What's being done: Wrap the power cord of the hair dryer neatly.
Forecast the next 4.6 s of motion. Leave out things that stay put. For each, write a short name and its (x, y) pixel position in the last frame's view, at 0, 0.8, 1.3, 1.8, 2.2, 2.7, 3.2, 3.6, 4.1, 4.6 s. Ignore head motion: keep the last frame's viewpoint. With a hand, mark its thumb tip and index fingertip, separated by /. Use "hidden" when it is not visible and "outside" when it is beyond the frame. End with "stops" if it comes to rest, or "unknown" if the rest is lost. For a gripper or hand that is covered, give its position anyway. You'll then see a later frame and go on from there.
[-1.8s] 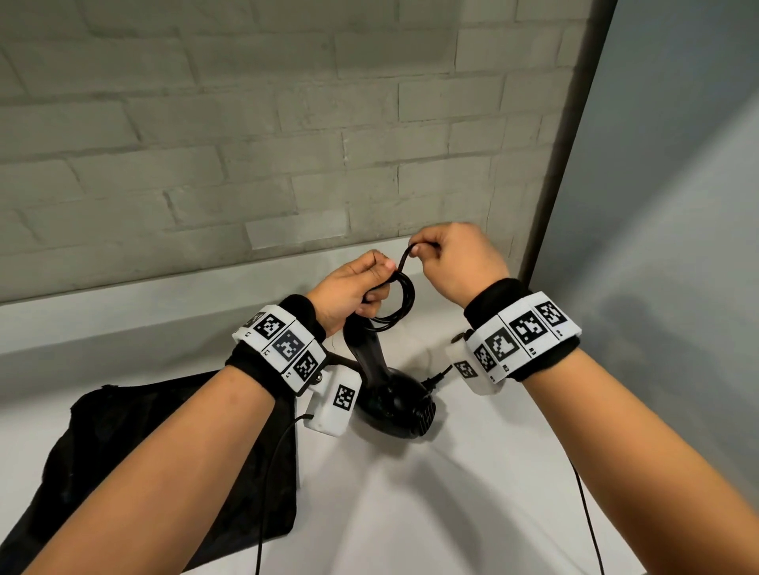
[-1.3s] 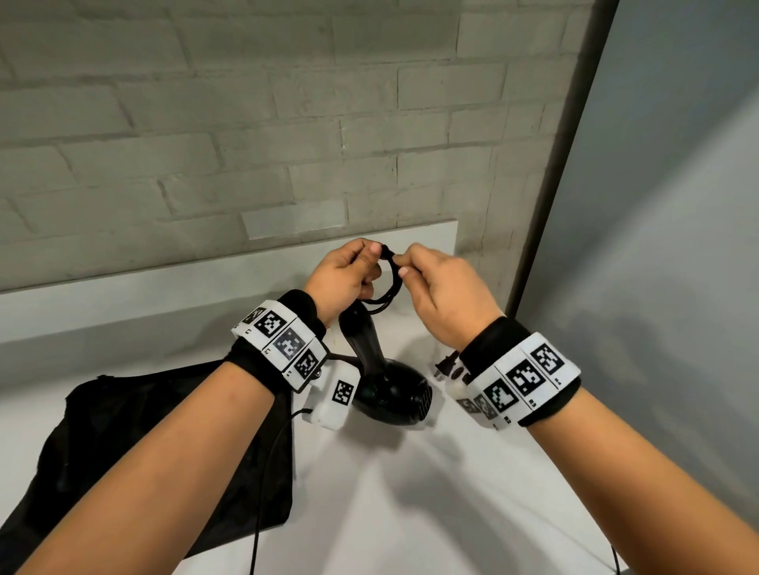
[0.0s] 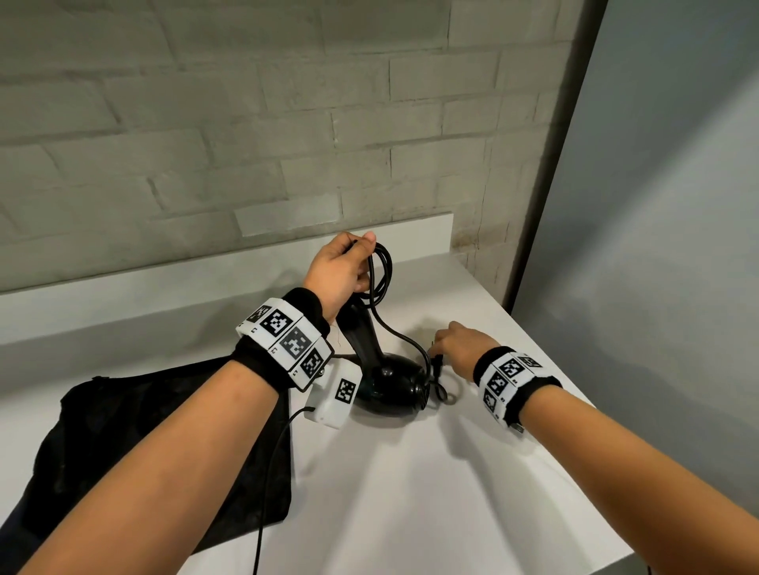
left hand: (371, 234)/(367, 252) (364, 233)/(366, 255) (362, 227)/(372, 255) (371, 231)/(377, 264) (370, 236)/(377, 259) (366, 234)/(369, 260) (372, 236)/(371, 262) (380, 259)/(372, 259) (377, 245)/(377, 256) (363, 234)/(370, 254)
right hand: (451, 355)/(428, 352) (444, 303)/(439, 307) (398, 272)/(400, 263) (382, 270)/(390, 246) (387, 289)/(386, 284) (468, 355)/(473, 356) (403, 289)/(392, 300) (398, 300)/(385, 286) (412, 222)/(406, 234) (389, 276)/(380, 279)

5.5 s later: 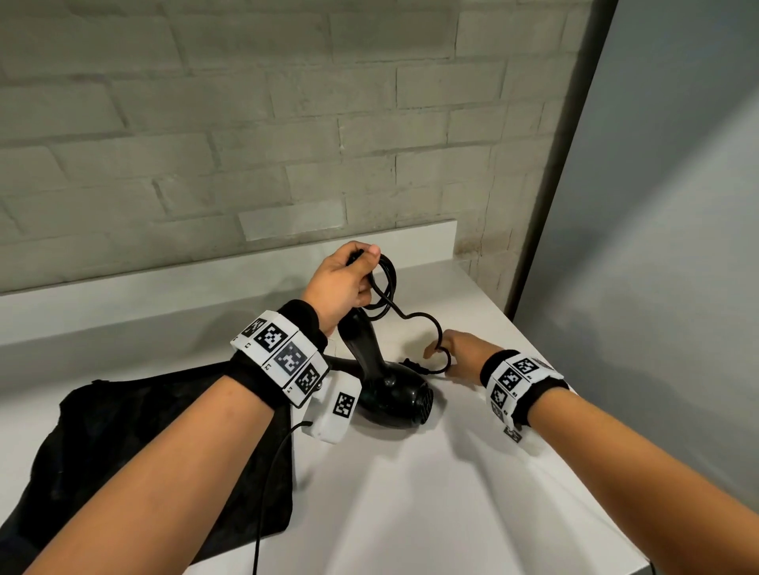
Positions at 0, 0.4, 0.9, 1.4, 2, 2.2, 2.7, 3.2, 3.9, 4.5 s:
left hand: (376, 249)/(375, 261) (372, 246)/(375, 260) (369, 238)/(376, 256) (370, 238)/(377, 257) (368, 245)/(380, 258) (365, 242)/(376, 259) (370, 245)/(375, 259) (380, 255)/(386, 250) (378, 247)/(385, 262) (359, 243)/(367, 254)
right hand: (446, 369)/(427, 357) (435, 351)/(423, 350) (453, 254)/(462, 256) (401, 278)/(396, 275) (373, 286)/(358, 252) (375, 285)/(366, 281) (467, 352)/(468, 348) (382, 305)/(365, 287) (387, 229)/(393, 245) (450, 326)/(454, 336)

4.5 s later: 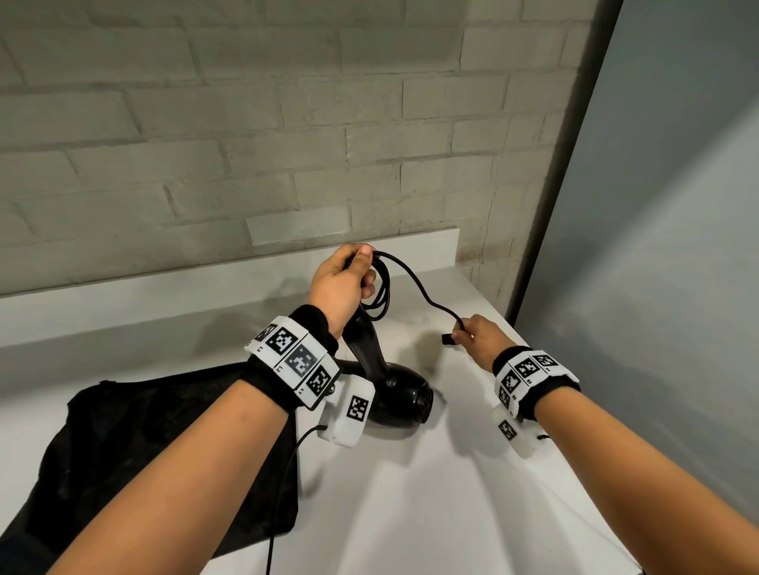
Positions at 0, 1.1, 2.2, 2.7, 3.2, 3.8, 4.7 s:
left hand: (367, 248)/(376, 259) (364, 242)/(382, 254) (357, 242)/(380, 257) (360, 245)/(383, 260) (367, 242)/(382, 260) (392, 270)/(392, 266) (376, 252)/(385, 253)
right hand: (453, 331)/(457, 341) (403, 273)/(403, 271) (421, 308)/(423, 322) (435, 360)/(434, 337) (389, 325)/(372, 330) (420, 231)/(411, 247) (423, 284)/(417, 293)

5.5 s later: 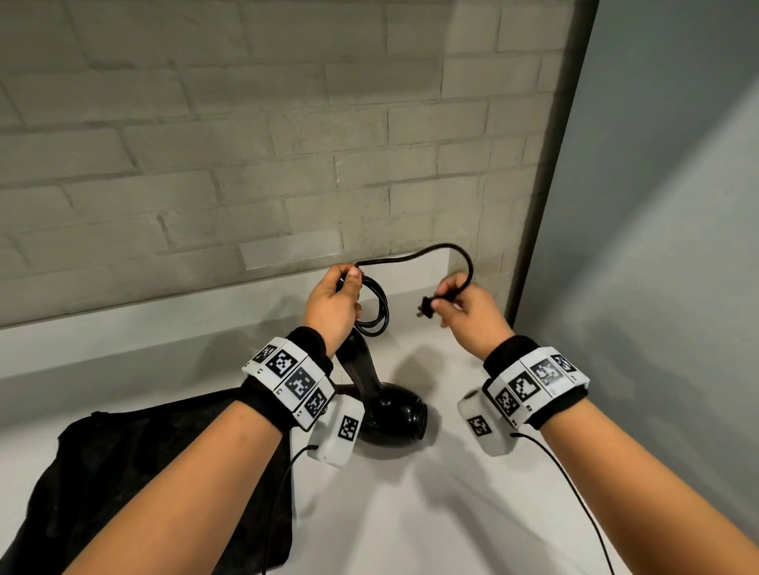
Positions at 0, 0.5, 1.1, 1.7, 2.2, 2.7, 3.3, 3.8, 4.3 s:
black power cord with plug: (371, 302) (371, 303) (373, 306) (370, 312) (368, 314) (374, 319) (376, 321) (368, 310) (370, 308)
left hand: (354, 268)/(365, 277) (358, 267)/(368, 277) (366, 278)/(377, 272) (362, 289)/(372, 280) (372, 289)/(370, 281) (393, 293)/(394, 292) (393, 287)/(397, 298) (366, 272)/(374, 277) (360, 270)/(370, 272)
right hand: (435, 301)/(439, 296) (383, 310)/(379, 303) (371, 308)/(354, 274) (446, 338)/(454, 359) (395, 349)/(390, 336) (395, 271)/(391, 286) (397, 272)/(393, 287) (422, 326)/(420, 338) (435, 286)/(430, 288)

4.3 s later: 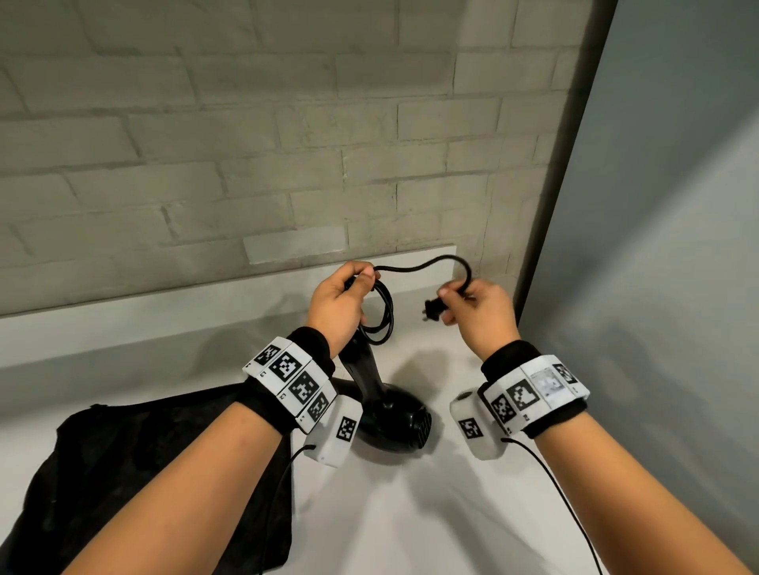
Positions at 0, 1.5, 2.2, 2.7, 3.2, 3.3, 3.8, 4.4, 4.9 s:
left hand: (367, 268)/(378, 271) (364, 278)/(379, 283) (382, 294)/(386, 285) (386, 290)/(392, 285) (378, 289)/(381, 292) (380, 291)/(381, 294) (375, 280)/(375, 275) (372, 283)/(378, 280) (369, 273)/(376, 275)
right hand: (443, 287)/(438, 288) (423, 337)/(435, 366) (410, 315)/(411, 335) (391, 283)/(390, 306) (424, 346)/(414, 353) (428, 349)/(420, 355) (408, 291)/(415, 299) (382, 313)/(384, 317) (376, 320)/(381, 319)

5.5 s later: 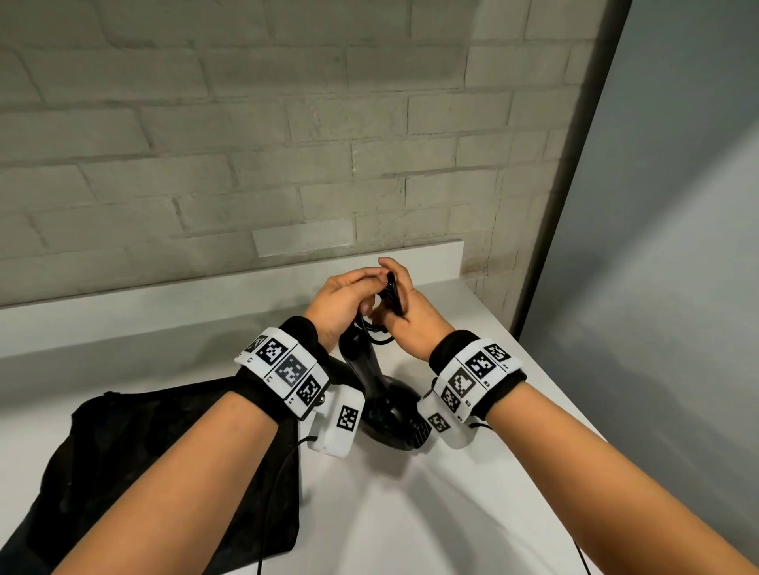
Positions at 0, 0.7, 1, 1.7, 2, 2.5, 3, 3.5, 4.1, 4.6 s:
black power cord with plug: (382, 307) (379, 305) (380, 300) (371, 298) (373, 295) (380, 291) (389, 290) (380, 296) (385, 303) (389, 299)
left hand: (386, 274)/(397, 275) (403, 291)/(395, 276) (398, 284)/(399, 265) (383, 271)/(380, 270) (378, 263)/(377, 266) (385, 263)/(386, 256) (394, 269)/(405, 253) (399, 290)/(396, 267) (405, 280)/(406, 274) (409, 280)/(406, 283)
right hand: (384, 309)/(378, 257) (409, 293)/(402, 301) (420, 245)/(414, 253) (433, 309)/(417, 309) (414, 285)/(402, 279) (392, 297)/(392, 293) (392, 296)/(380, 257) (385, 315)/(381, 308) (418, 265)/(410, 268) (431, 256)/(422, 251)

